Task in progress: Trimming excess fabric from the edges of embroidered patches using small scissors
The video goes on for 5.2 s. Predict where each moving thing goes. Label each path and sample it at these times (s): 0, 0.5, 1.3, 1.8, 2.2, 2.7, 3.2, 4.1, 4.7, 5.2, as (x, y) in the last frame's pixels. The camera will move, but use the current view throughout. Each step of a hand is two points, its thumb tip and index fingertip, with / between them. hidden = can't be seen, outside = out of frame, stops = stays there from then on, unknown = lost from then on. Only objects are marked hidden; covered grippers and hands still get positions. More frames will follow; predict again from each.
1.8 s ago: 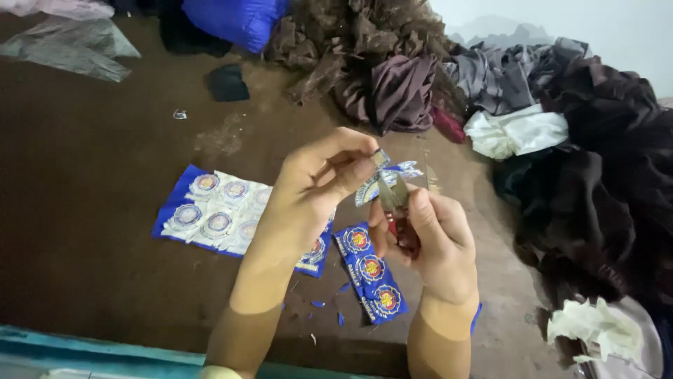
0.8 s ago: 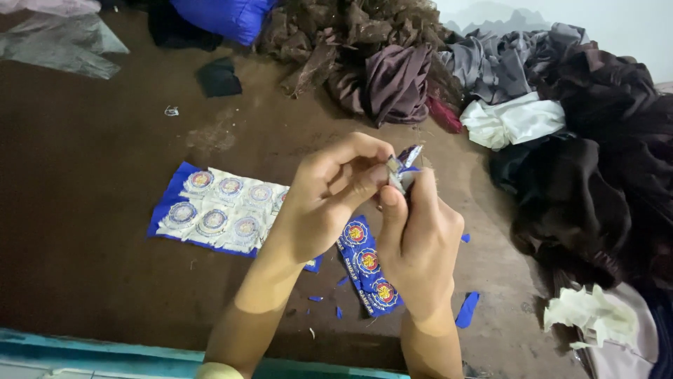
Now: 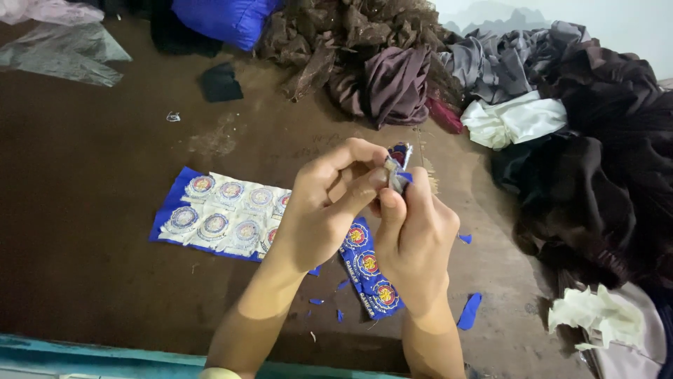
small red-handled scissors: (396, 182) (420, 195) (464, 192) (443, 193) (405, 177) (442, 166) (454, 188) (432, 197) (427, 199) (393, 201)
trimmed DAMKAR embroidered patch: (399, 162) (391, 162) (419, 163) (384, 165) (362, 142) (362, 142) (383, 155) (419, 143) (390, 186) (390, 186)
narrow blue strip of embroidered patches: (368, 267) (368, 267) (368, 267) (368, 267) (368, 267) (368, 267) (368, 267) (368, 267) (368, 267) (357, 234)
left hand: (381, 176)/(387, 164) (372, 165)/(371, 165) (389, 196)/(383, 178) (375, 174)/(382, 171) (355, 154)/(359, 161) (349, 150)/(340, 177) (340, 142)/(377, 142) (361, 156)/(371, 158) (368, 172)/(370, 173) (334, 207)/(327, 207)
right hand: (394, 191)/(397, 208) (447, 184)/(397, 190) (439, 168)/(423, 195) (403, 171)/(414, 193) (388, 176)/(405, 177) (450, 175)/(434, 183) (407, 167)/(403, 176) (444, 153)/(442, 161) (416, 201)/(420, 208) (378, 198)/(379, 200)

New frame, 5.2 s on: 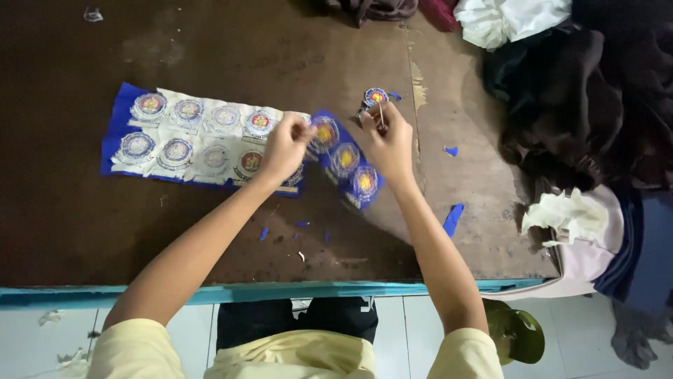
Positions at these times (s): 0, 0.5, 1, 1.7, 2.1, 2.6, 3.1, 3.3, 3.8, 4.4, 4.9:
small red-handled scissors: (383, 120) (355, 162) (365, 150) (381, 130) (410, 101) (382, 99) (379, 85) (380, 89) (379, 94) (387, 94) (389, 96)
narrow blue strip of embroidered patches: (344, 159) (330, 110) (337, 133) (353, 136) (346, 87) outside outside outside outside outside outside
left hand: (317, 130)/(308, 131) (322, 155)/(322, 148) (320, 144)/(317, 142) (327, 143)/(339, 126) (345, 101)/(335, 83) outside (312, 4)/outside (328, 20)/outside (328, 22)/outside (333, 28)/outside (340, 49)/outside
right hand: (366, 117)/(366, 119) (362, 123)/(348, 134) (345, 154)/(349, 102) (339, 148)/(352, 129) (366, 103)/(409, 69) (391, 89)/(349, 98) (389, 76)/(356, 103) (392, 80)/(364, 110) (396, 80)/(364, 114) (404, 77)/(368, 119) (403, 80)/(373, 130)

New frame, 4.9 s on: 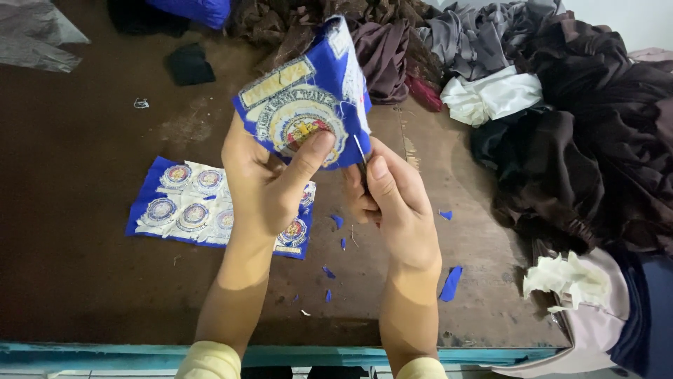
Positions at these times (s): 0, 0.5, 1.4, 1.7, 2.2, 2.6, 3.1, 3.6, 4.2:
small red-handled scissors: (364, 166) (363, 168) (364, 170) (360, 171) (360, 175) (359, 172) (364, 172) (366, 181) (336, 146)
narrow blue strip of embroidered patches: (321, 95) (325, 100) (321, 102) (321, 103) (322, 103) (326, 103) (337, 108) (339, 105) (322, 109)
left hand: (327, 134)/(300, 90) (335, 140)/(307, 93) (332, 146)/(298, 98) (330, 146)/(300, 101) (328, 146)/(296, 100) (334, 158)/(296, 101) (342, 166)/(305, 96) (337, 159)/(302, 94) (291, 126)/(273, 90)
right hand: (371, 156)/(354, 191) (375, 159)/(348, 187) (376, 161)/(349, 191) (370, 165)/(349, 196) (369, 167)/(352, 200) (368, 167)/(334, 173) (374, 170)/(345, 180) (378, 176)/(346, 181) (355, 174)/(336, 185)

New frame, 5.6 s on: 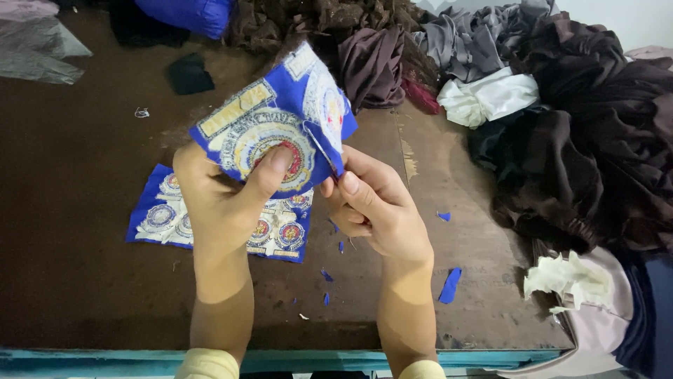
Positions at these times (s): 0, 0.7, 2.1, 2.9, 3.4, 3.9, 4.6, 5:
small red-handled scissors: (327, 158) (324, 157) (328, 156) (327, 161) (331, 170) (330, 171) (335, 166) (362, 148)
narrow blue strip of embroidered patches: (305, 118) (307, 120) (322, 129) (328, 129) (333, 126) (336, 124) (344, 119) (340, 131)
single embroidered patch on blue fabric square: hidden hidden hidden hidden hidden hidden (271, 190) (268, 176)
left hand: (291, 147)/(284, 139) (290, 153)/(284, 143) (301, 176)/(294, 105) (299, 191)/(305, 108) (298, 191)/(309, 124) (289, 199)/(304, 139) (286, 196)/(304, 145) (290, 170)/(310, 104)
right hand: (344, 176)/(325, 193) (341, 171)/(331, 192) (341, 172)/(351, 198) (342, 172)/(334, 198) (348, 175)/(338, 200) (346, 178)/(335, 204) (349, 171)/(342, 200) (379, 144)/(360, 183)

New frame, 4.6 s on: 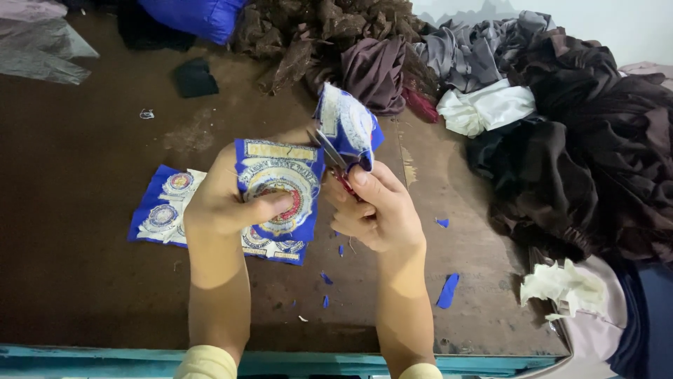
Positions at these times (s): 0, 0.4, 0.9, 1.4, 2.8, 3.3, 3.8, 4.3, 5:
small red-handled scissors: (340, 168) (367, 151) (378, 145) (444, 136) (374, 204) (368, 194) (392, 168) (384, 157) (320, 184)
narrow blue strip of embroidered patches: (348, 124) (344, 135) (294, 265) stops
single embroidered patch on blue fabric square: (278, 189) (277, 175) (313, 134) (363, 142) (300, 149) (248, 113) (303, 120) (317, 122) (292, 109)
left hand: (292, 196)/(310, 147) (299, 170)/(319, 108) (295, 114)/(309, 78) (358, 167)/(354, 150) (332, 138)/(316, 149) (270, 95)/(257, 99) (320, 136)/(290, 89) (319, 133)/(317, 131) (299, 126)/(288, 121)
right hand: (352, 174)/(345, 201) (383, 147)/(363, 185) (336, 155)/(361, 184) (475, 150)/(417, 98) (366, 156)/(347, 151) (328, 168)/(342, 168) (340, 156)/(351, 154) (362, 150)/(337, 147) (327, 169)/(296, 187)

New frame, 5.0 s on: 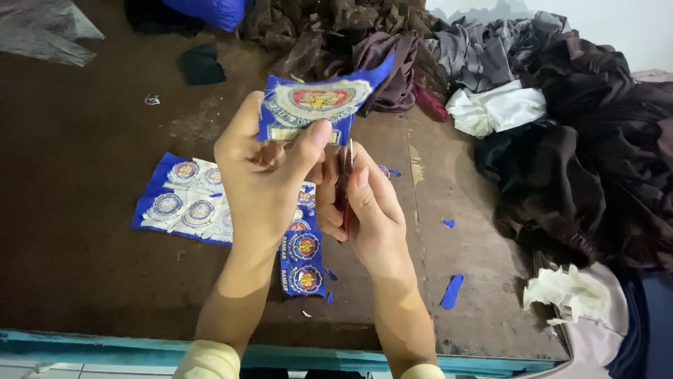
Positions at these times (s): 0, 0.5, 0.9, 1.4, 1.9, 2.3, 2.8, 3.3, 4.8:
small red-handled scissors: (346, 184) (348, 182) (352, 177) (354, 176) (359, 177) (360, 176) (362, 174) (431, 159) (349, 195)
single embroidered patch on blue fabric square: (318, 103) (329, 106) (334, 116) (336, 119) (340, 124) (344, 120) (345, 117) (360, 135) (355, 134)
left hand: (324, 121)/(313, 115) (333, 130)/(313, 139) (338, 132)/(321, 139) (340, 134)/(323, 138) (346, 138)/(330, 138) (350, 139)/(336, 134) (348, 137)/(340, 124) (350, 156)/(350, 139) (322, 132)/(294, 148)
right hand: (357, 169)/(318, 185) (360, 168)/(329, 189) (366, 169)/(339, 188) (370, 165)/(341, 186) (374, 165)/(348, 187) (376, 166)/(333, 154) (378, 163)/(349, 186) (391, 157)/(388, 126) (357, 193)/(346, 220)

